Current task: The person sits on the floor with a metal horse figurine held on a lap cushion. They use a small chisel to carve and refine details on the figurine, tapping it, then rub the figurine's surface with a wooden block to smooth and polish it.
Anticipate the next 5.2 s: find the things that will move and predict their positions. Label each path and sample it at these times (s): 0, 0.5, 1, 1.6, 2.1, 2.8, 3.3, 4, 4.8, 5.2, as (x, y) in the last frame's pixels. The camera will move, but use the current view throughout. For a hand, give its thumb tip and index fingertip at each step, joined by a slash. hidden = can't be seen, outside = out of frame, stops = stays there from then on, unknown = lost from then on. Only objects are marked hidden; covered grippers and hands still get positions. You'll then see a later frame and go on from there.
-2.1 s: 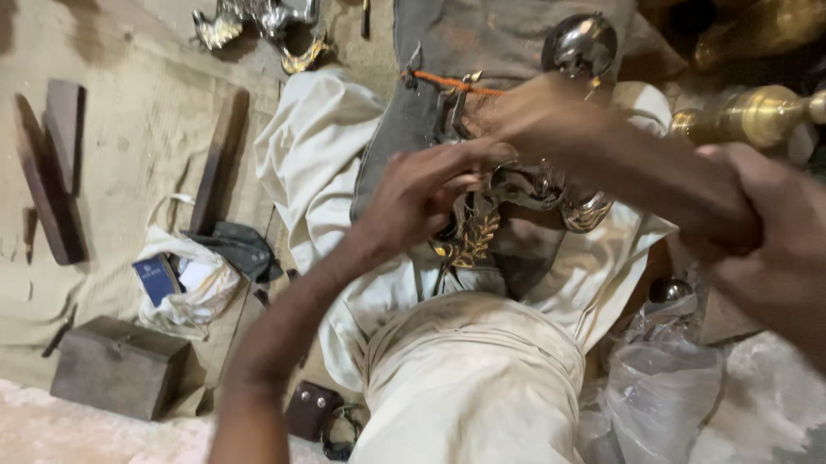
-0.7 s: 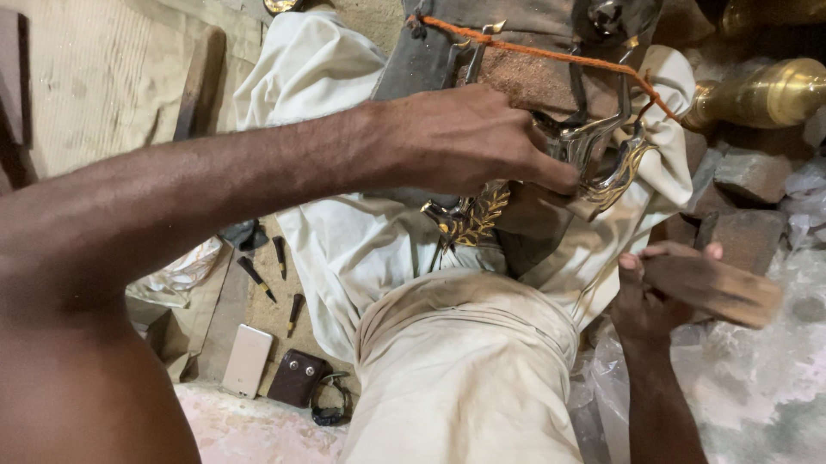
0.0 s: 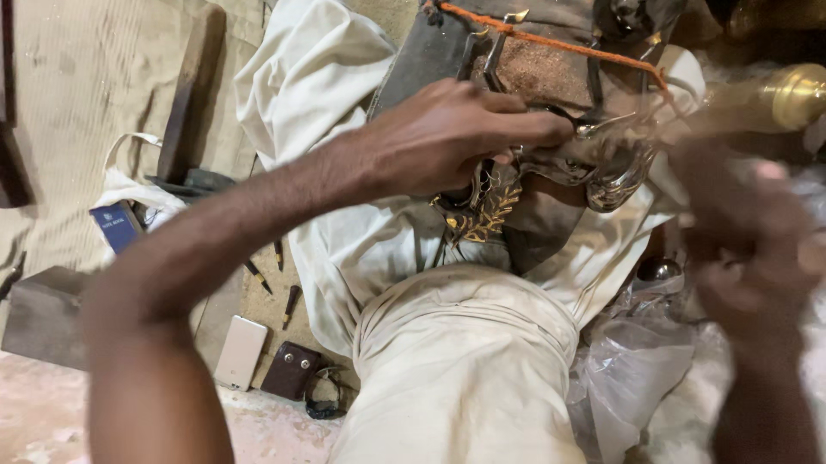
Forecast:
wooden striking block: (723, 187) (557, 50) (477, 52) (624, 85) (641, 111) (738, 196) (608, 267) (694, 275) (733, 162) (746, 48)
small metal chisel: (555, 139) (484, 131) (421, 124) hidden hidden (584, 152) (548, 227) (586, 178) (587, 127) (483, 87)
left hand: (485, 143)/(568, 136) (468, 138)/(451, 95) (466, 146)/(428, 114) (488, 143)/(497, 94) (482, 150)/(509, 104) (498, 152)/(581, 137) (519, 176)/(557, 201) (540, 162)/(610, 166) (511, 116)/(584, 118) (482, 122)/(491, 69)
right hand: (689, 221)/(752, 182) (692, 87)/outside (674, 63)/(593, 6) (749, 131)/(750, 65) (721, 162)/(753, 120) (645, 235)/(690, 218) (614, 250)/(629, 244) (604, 255)/(654, 248) (662, 221)/(675, 219) (729, 105)/(744, 84)

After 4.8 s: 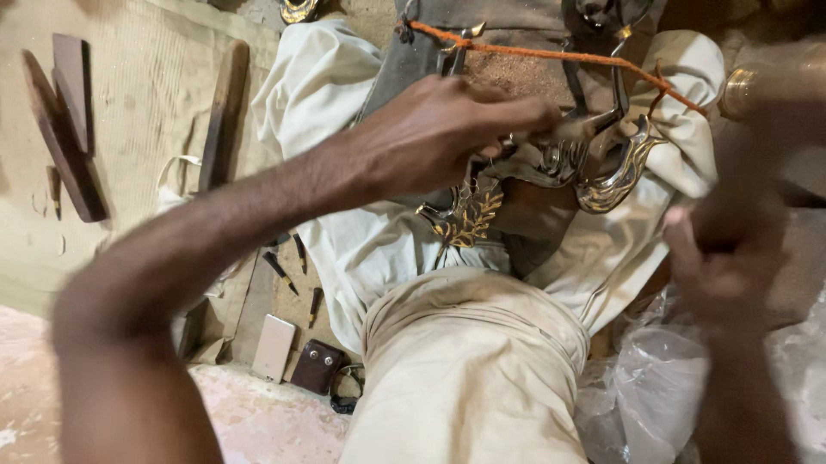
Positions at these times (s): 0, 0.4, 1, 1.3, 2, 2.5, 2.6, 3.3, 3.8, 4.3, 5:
wooden striking block: (755, 155) (737, 36) (536, 93) (473, 59) (606, 47) (630, 97) (651, 105) (748, 240) (632, 212) (706, 219) (777, 121)
small metal chisel: (555, 133) (449, 101) (432, 118) (423, 126) (446, 93) (492, 95) (499, 98) (558, 169) (556, 185) (544, 179) (517, 140)
left hand: (481, 126)/(550, 124) (455, 133)/(451, 84) (457, 142)/(434, 113) (460, 141)/(431, 122) (461, 135)/(445, 87) (476, 132)/(490, 75) (480, 128)/(502, 76) (478, 152)/(554, 147) (518, 143)/(576, 161) (489, 148)/(546, 156) (449, 139)/(519, 123)
right hand: (677, 221)/(692, 218) (724, 98)/(738, 74) (734, 88)/(678, 20) (687, 96)/(666, 51) (720, 126)/(720, 59) (731, 192)/(760, 111) (721, 196)/(768, 117) (622, 243)/(681, 227) (604, 246)/(650, 230) (644, 243)/(671, 235) (752, 197)/(772, 202)

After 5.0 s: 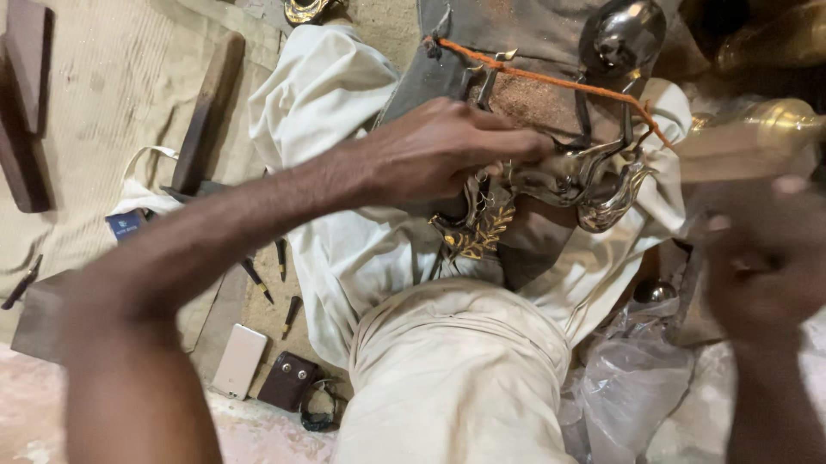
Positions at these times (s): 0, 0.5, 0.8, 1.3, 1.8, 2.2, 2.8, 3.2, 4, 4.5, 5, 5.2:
wooden striking block: (736, 168) (626, 106) (514, 45) (463, 75) (428, 88) (530, 74) (486, 127) (520, 113) (578, 25) (649, 65) (628, 197) (626, 226)
small metal chisel: (545, 164) (450, 120) (429, 123) (425, 143) hidden hidden hidden hidden (476, 121) (514, 133) (562, 172) (580, 187)
left hand: (477, 156)/(551, 149) (451, 153)/(456, 118) (452, 148)/(436, 112) (454, 155)/(424, 134) (465, 154)/(435, 136) (468, 153)/(443, 124) (476, 168)/(448, 147) (481, 167)/(458, 132) (476, 162)/(472, 107) (476, 182)/(508, 111) (503, 182)/(580, 150) (519, 177)/(591, 171)
right hand: (714, 228)/(731, 232) (694, 91)/(698, 68) (641, 56)/(624, 16) (606, 53)/outside (597, 51)/outside (702, 56)/outside (643, 114)/(612, 49) (677, 129)/(635, 53) (727, 143)/(688, 48) (712, 192)/(689, 94) (630, 262)/(651, 236) (608, 272)/(644, 257)

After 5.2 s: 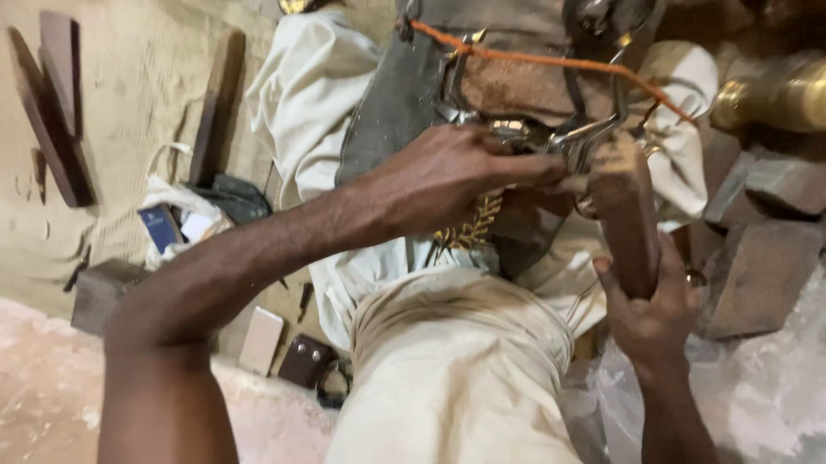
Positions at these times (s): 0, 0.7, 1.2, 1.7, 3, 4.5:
wooden striking block: (626, 217) (658, 149) (540, 135) (611, 125) (652, 268) (662, 129)
small metal chisel: (558, 184) (429, 147) hidden hidden (565, 207) (526, 135)
left hand: (499, 175)/(567, 169) (466, 173)/(424, 125) (472, 175)/(426, 147) (489, 171)/(485, 127) (525, 194)/(594, 191) (482, 162)/(526, 119)
right hand: (606, 263)/(644, 248) (660, 207)/(727, 171) (681, 136)/(676, 58) (744, 164)/(744, 105) (578, 288)/(607, 278) (689, 215)/(698, 162)

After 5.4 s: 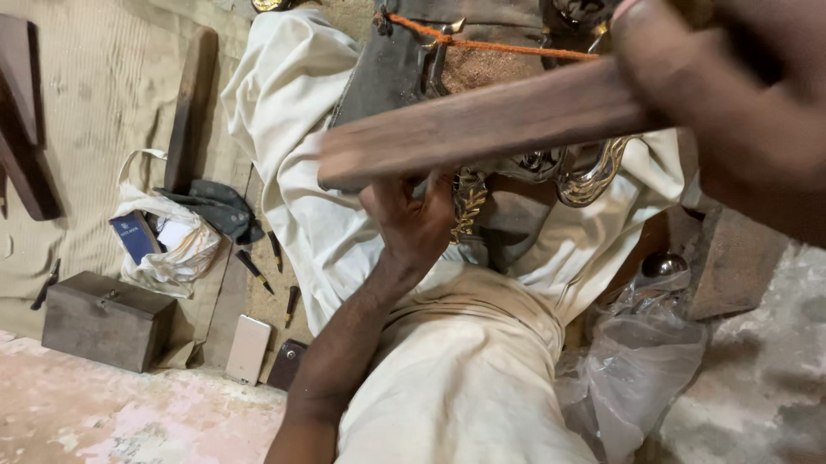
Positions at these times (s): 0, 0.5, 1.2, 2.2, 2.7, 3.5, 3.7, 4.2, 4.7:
wooden striking block: (490, 125) (617, 59) (734, 165) (667, 218) (738, 183) (612, 57) (588, 74) (486, 128) (492, 65)
small metal chisel: (488, 114) (476, 112) (549, 144) (550, 183) (549, 150) (470, 110) (457, 120) hidden hidden
left hand: (450, 159)/(420, 145) (470, 146)/(470, 91) (482, 158)/(558, 119) (499, 163)/(588, 167) (486, 148)/(558, 131) (465, 146)/(462, 74) (457, 151)/(440, 96) (447, 161)/(411, 146) (459, 141)/(434, 101)
right hand: (696, 82)/(659, 19) (724, 149)/(688, 86) (636, 227)/(673, 213) (609, 242)/(661, 227) (657, 208)/(686, 191) (711, 97)/(695, 68) (697, 91)/(680, 62) (667, 86)/(647, 62) (690, 104)/(660, 42)

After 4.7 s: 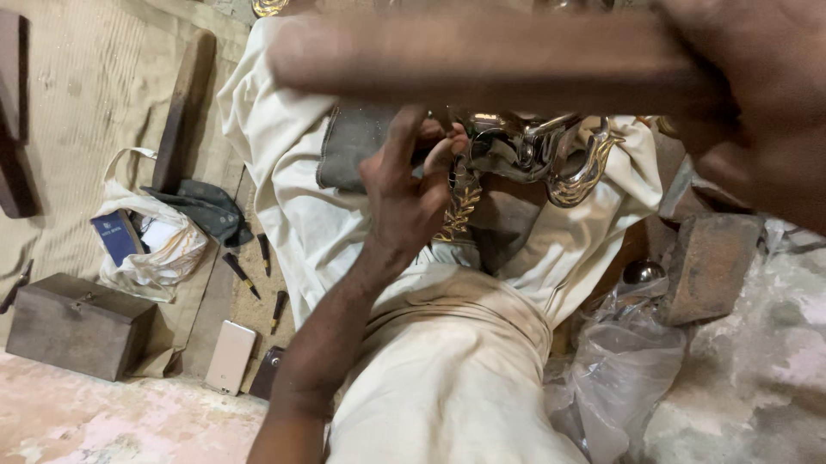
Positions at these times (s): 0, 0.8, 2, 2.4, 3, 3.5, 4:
wooden striking block: (490, 62) (616, 89) (593, 235) (598, 221) (587, 238) (586, 237) (623, 247)
small metal chisel: hidden (467, 110) (560, 199) (563, 171) (557, 181) (553, 201) (547, 204)
left hand: (456, 138)/(434, 97) (459, 139)/(464, 75) (516, 200)/(581, 181) (514, 204)/(574, 155) (532, 188)/(570, 175) (522, 169)/(584, 193) (525, 176)/(578, 186)
right hand: (671, 101)/(644, 41) (660, 144)/(699, 85) (581, 271)/(615, 262) (589, 270)/(619, 262) (562, 292)/(589, 279) (559, 281)/(597, 265) (576, 274)/(608, 266)

